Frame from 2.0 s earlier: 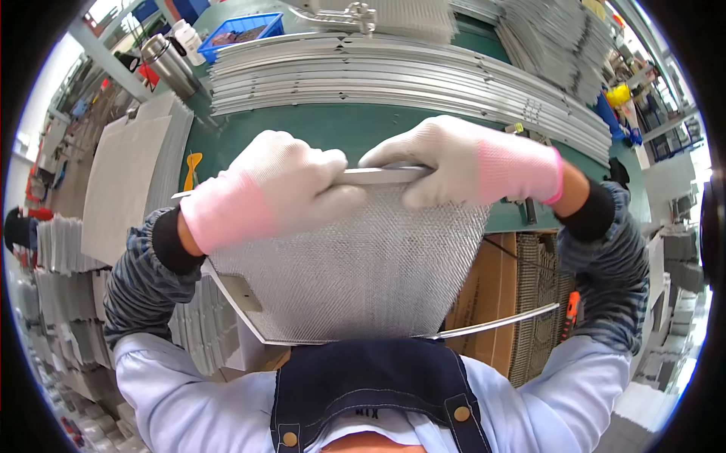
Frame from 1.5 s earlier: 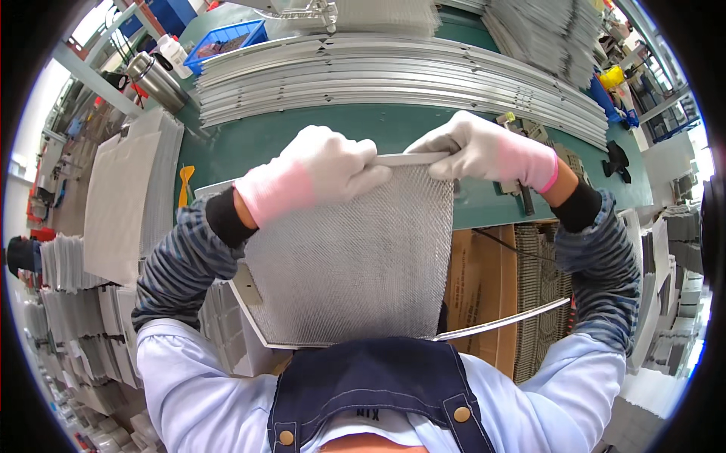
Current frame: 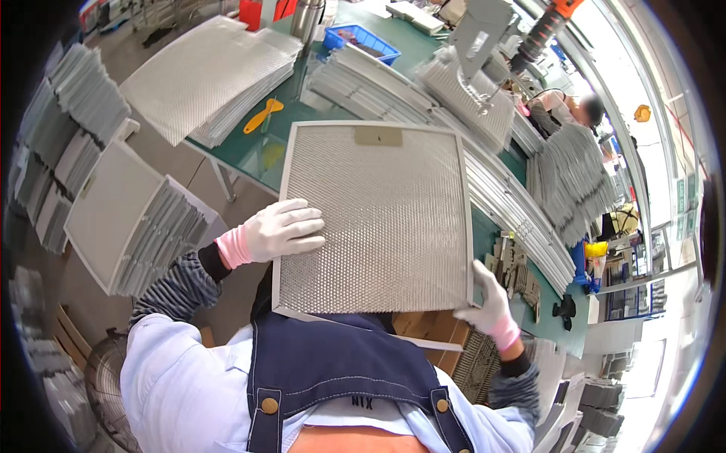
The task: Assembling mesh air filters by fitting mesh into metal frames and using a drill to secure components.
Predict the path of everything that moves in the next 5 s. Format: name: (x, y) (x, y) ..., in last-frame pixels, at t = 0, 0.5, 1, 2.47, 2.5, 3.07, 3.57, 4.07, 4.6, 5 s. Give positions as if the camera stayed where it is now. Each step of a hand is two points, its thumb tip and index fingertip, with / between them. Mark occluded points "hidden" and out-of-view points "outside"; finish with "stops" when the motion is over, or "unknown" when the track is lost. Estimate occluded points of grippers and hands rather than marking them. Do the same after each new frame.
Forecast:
metal-framed mesh filter: (374, 217) (472, 149) (450, 173) (410, 230) (412, 231) (410, 234) (423, 242) (387, 248) (410, 228) (436, 138)
left hand: (304, 234)/(323, 230) (406, 110)/(406, 96) (409, 123)/(399, 108) (369, 144)/(412, 131) (368, 143)/(411, 126) (432, 187)/(427, 181) (461, 204)/(455, 202) (472, 191)/(485, 169) (302, 174)/(302, 187) (343, 12)/(340, 5)
right hand: (454, 312)/(475, 257) (570, 207)/(571, 187) (533, 220)/(536, 212) (483, 235)/(474, 233) (483, 235)/(474, 233) (470, 230)/(505, 206) (496, 250)/(521, 235) (502, 230)/(501, 224) (524, 185)/(510, 174) (536, 182)/(538, 178)

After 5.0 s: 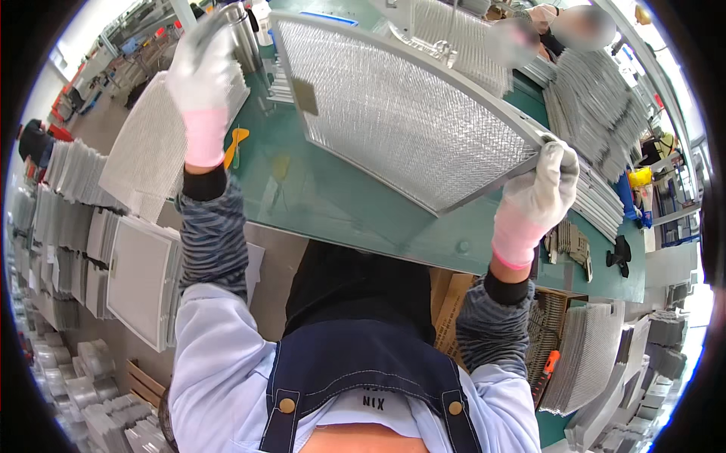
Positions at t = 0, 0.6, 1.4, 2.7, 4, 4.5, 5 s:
metal-framed mesh filter: (397, 122) (348, 54) (440, 133) (367, 67) (354, 66) (356, 69) (360, 70)
mallet with yellow tip and black handle: (538, 231) (538, 231) (536, 205) (559, 88) (519, 215) stops
orange drill with gray screw feeder: (431, 28) (431, 28) (431, 28) (431, 28) outside outside outside
left hand: (228, 32)/(227, 23) (469, 125)/(477, 68) (455, 96)/(463, 65) (487, 107)/(475, 80) (483, 112)/(468, 89) (494, 113)/(480, 95) (493, 113)/(483, 101)
right hand: (545, 144)/(546, 137) (519, 204)/(531, 203) (527, 215)/(534, 208) (537, 112)/(518, 93) unknown

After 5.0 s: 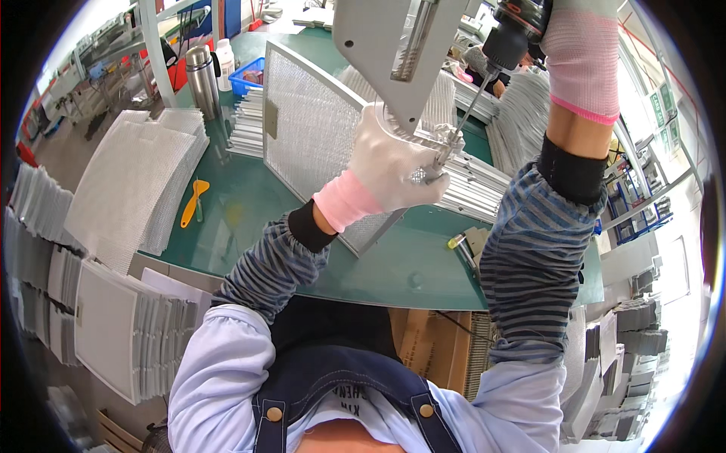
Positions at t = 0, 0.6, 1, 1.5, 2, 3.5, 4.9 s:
metal-framed mesh filter: (323, 142) (319, 134) (322, 134) (322, 138) (321, 140) (321, 135) (283, 261)
orange drill with gray screw feeder: (476, 34) (477, 20) (470, 26) (489, 28) (459, 32) (578, 80) hidden
left hand: (442, 176)/(432, 166) (443, 176)/(425, 167) (436, 174)/(432, 160) (442, 170)/(426, 161) (445, 177)/(425, 170) (434, 184)/(415, 166) (225, 224)/(211, 210)

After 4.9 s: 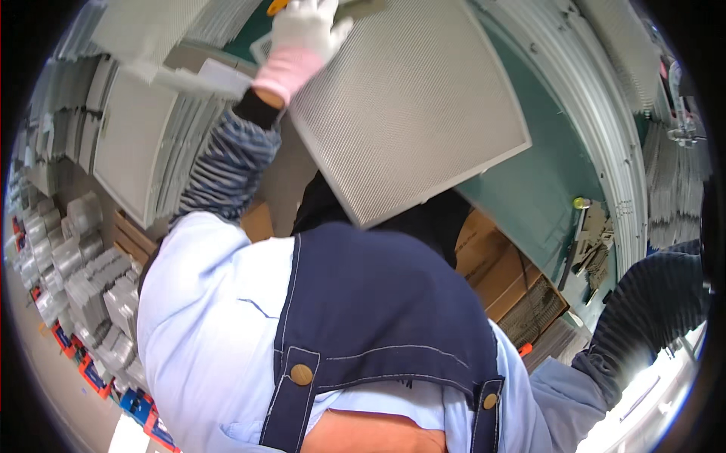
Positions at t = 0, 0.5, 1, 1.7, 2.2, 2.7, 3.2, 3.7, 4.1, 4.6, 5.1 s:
metal-framed mesh filter: (403, 96) (546, 159) (476, 198) (468, 191) (464, 185) (462, 196) (443, 139) (509, 72) (514, 115) (494, 112) (426, 160)
orange drill with gray screw feeder: hidden hidden hidden (649, 116) (651, 110) (665, 144) hidden hidden hidden (643, 105) (643, 105)
left hand: (341, 21)/outside (547, 63)/(557, 38) (494, 172)/(507, 161) (501, 177)/(509, 151) (496, 173)/(504, 152) (496, 178)/(529, 147) (384, 70)/(386, 50) outside (361, 15)/outside (370, 64)/(370, 52) (374, 43)/(389, 30)

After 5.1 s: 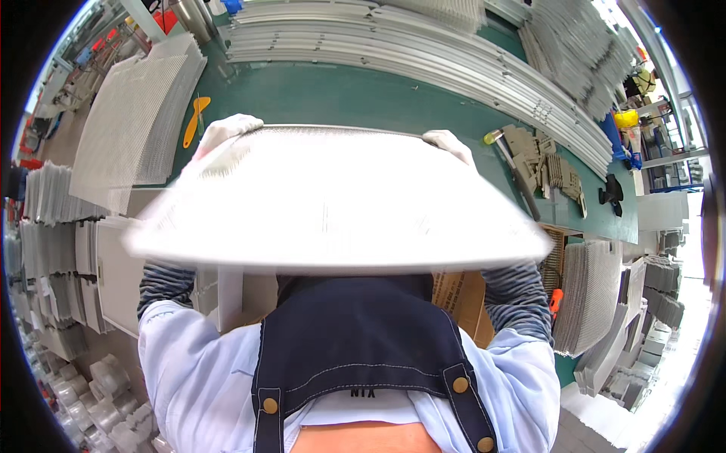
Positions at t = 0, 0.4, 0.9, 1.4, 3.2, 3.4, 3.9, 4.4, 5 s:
metal-framed mesh filter: (340, 198) (334, 197) (337, 200) (336, 199) (364, 90) (382, 83) (392, 115) (386, 122) (131, 268)
mallet with yellow tip and black handle: (513, 172) (513, 172) (503, 122) (466, 109) (464, 117) stops
left hand: (256, 137)/(262, 122) (266, 115)/(282, 95) (391, 152)/(392, 114) (388, 151)/(389, 114) (232, 119)/(236, 114) (249, 113)/(252, 115) (236, 40)/(244, 3) (241, 110)/(265, 59) (128, 333)/(132, 335)
right hand: (431, 157)/(426, 140) (468, 131)/(475, 122) (489, 134)/(493, 127) (425, 116)/(427, 113) (425, 173)/(428, 173) (429, 174)/(431, 171) (472, 192)/(465, 181) (437, 194)/(433, 192) (432, 133)/(427, 119)

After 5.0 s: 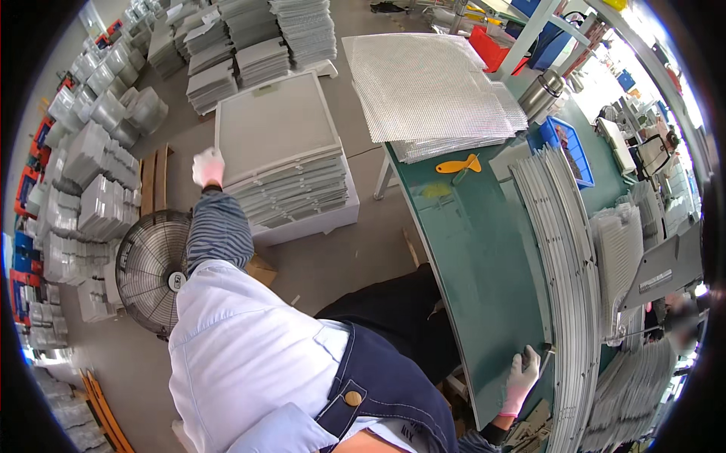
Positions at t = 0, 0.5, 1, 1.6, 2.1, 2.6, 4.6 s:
metal-framed mesh filter: (276, 127) (301, 132) stops
notched mesh sheet: (420, 85) (431, 95) outside (396, 90) (455, 293) (458, 310) (452, 307)
thin mesh sheet: hidden hidden (610, 251) (625, 271) (660, 349) hidden hidden
left hand: (209, 141)/(207, 146) (495, 108)/(490, 86) outside (314, 100)/(326, 78) (509, 208)/(515, 210) (518, 242)/(529, 238) (522, 245)/(534, 242)
right hand: (517, 356)/(526, 346) (568, 344)/(572, 337) (602, 268)/(614, 257) (616, 276)/(622, 264) unknown

